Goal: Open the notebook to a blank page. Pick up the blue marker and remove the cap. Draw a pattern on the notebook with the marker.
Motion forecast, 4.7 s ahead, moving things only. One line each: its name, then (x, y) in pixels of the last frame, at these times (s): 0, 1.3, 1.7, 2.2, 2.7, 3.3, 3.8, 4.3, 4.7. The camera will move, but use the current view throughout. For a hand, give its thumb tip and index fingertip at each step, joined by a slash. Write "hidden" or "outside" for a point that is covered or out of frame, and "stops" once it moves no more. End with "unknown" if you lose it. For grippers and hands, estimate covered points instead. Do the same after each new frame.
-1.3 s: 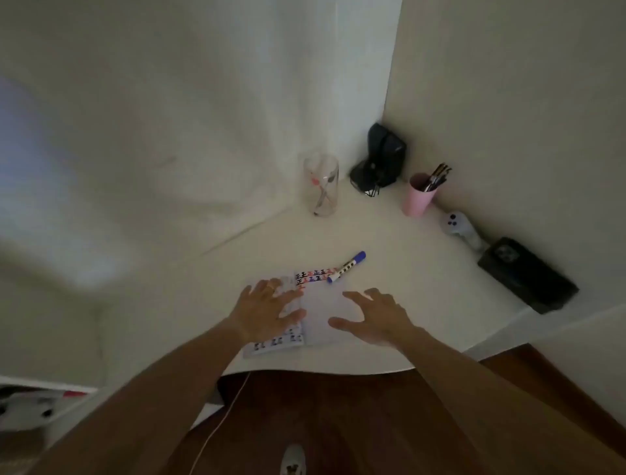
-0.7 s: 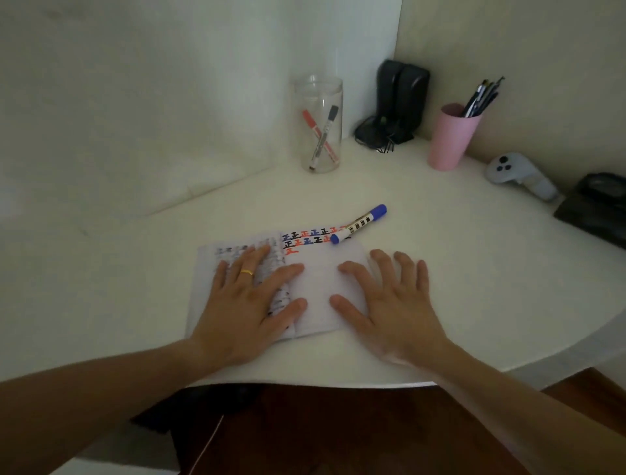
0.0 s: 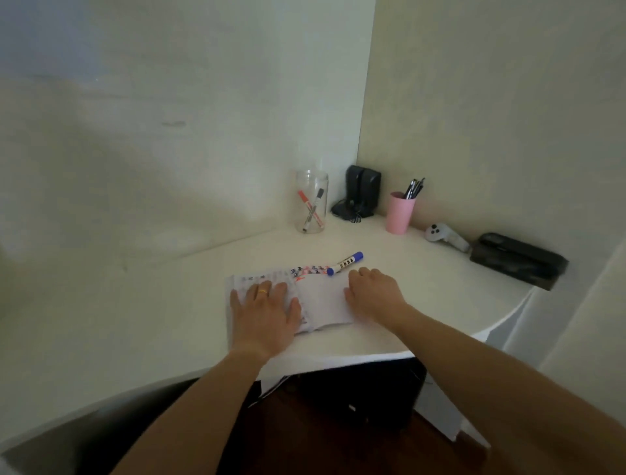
blue marker with white barrel: (345, 263) (316, 245) (311, 243) (320, 239) (341, 226) (339, 249) (336, 258) stops
blue marker cap: (358, 257) (310, 268) (286, 255) (299, 255) (292, 243) (289, 266) (292, 279) stops
left hand: (294, 303)/(283, 292) (280, 228)/(289, 236) (294, 253)/(292, 241) (290, 240)/(292, 262) (288, 229)/(282, 254) (290, 261)/(292, 260) (293, 273)/(299, 268) stops
right hand: (349, 284)/(353, 280) (318, 223)/(310, 234) (301, 245)/(294, 243) (304, 240)/(301, 248) (325, 221)/(320, 228) (317, 253)/(315, 255) (316, 265)/(315, 268) stops

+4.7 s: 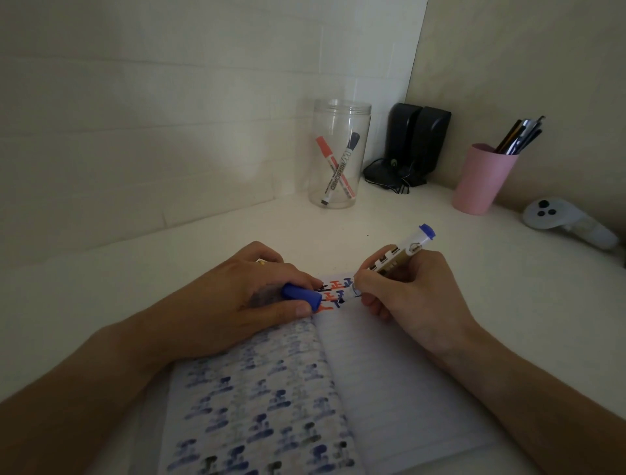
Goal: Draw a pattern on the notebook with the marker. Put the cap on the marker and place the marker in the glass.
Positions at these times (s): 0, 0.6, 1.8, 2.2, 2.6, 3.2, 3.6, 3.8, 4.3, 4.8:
blue marker with white barrel: (391, 261) (389, 263) (367, 230) (371, 239) (352, 252) (355, 262) (343, 267) (338, 279) (353, 217) (352, 74)
blue marker cap: (302, 296) (302, 297) (266, 241) (280, 250) (292, 254) (300, 270) (330, 209) (345, 229) (369, 171) (360, 41)
left hand: (308, 304)/(325, 285) (307, 305)/(324, 285) (272, 250)/(277, 235) (282, 257)/(289, 241) (297, 260)/(303, 245) (298, 254)/(296, 293) (288, 246)/(295, 242) (277, 247)/(281, 248) (268, 247)/(266, 259) (266, 241)/(272, 231)
right hand: (357, 280)/(356, 286) (353, 283)/(353, 287) (380, 237)/(369, 229) (382, 237)/(359, 229) (362, 257)/(345, 243) (358, 271)/(338, 254) (348, 275)/(344, 220) (341, 279)/(340, 219) (355, 217)/(369, 161) (362, 64)/(368, 27)

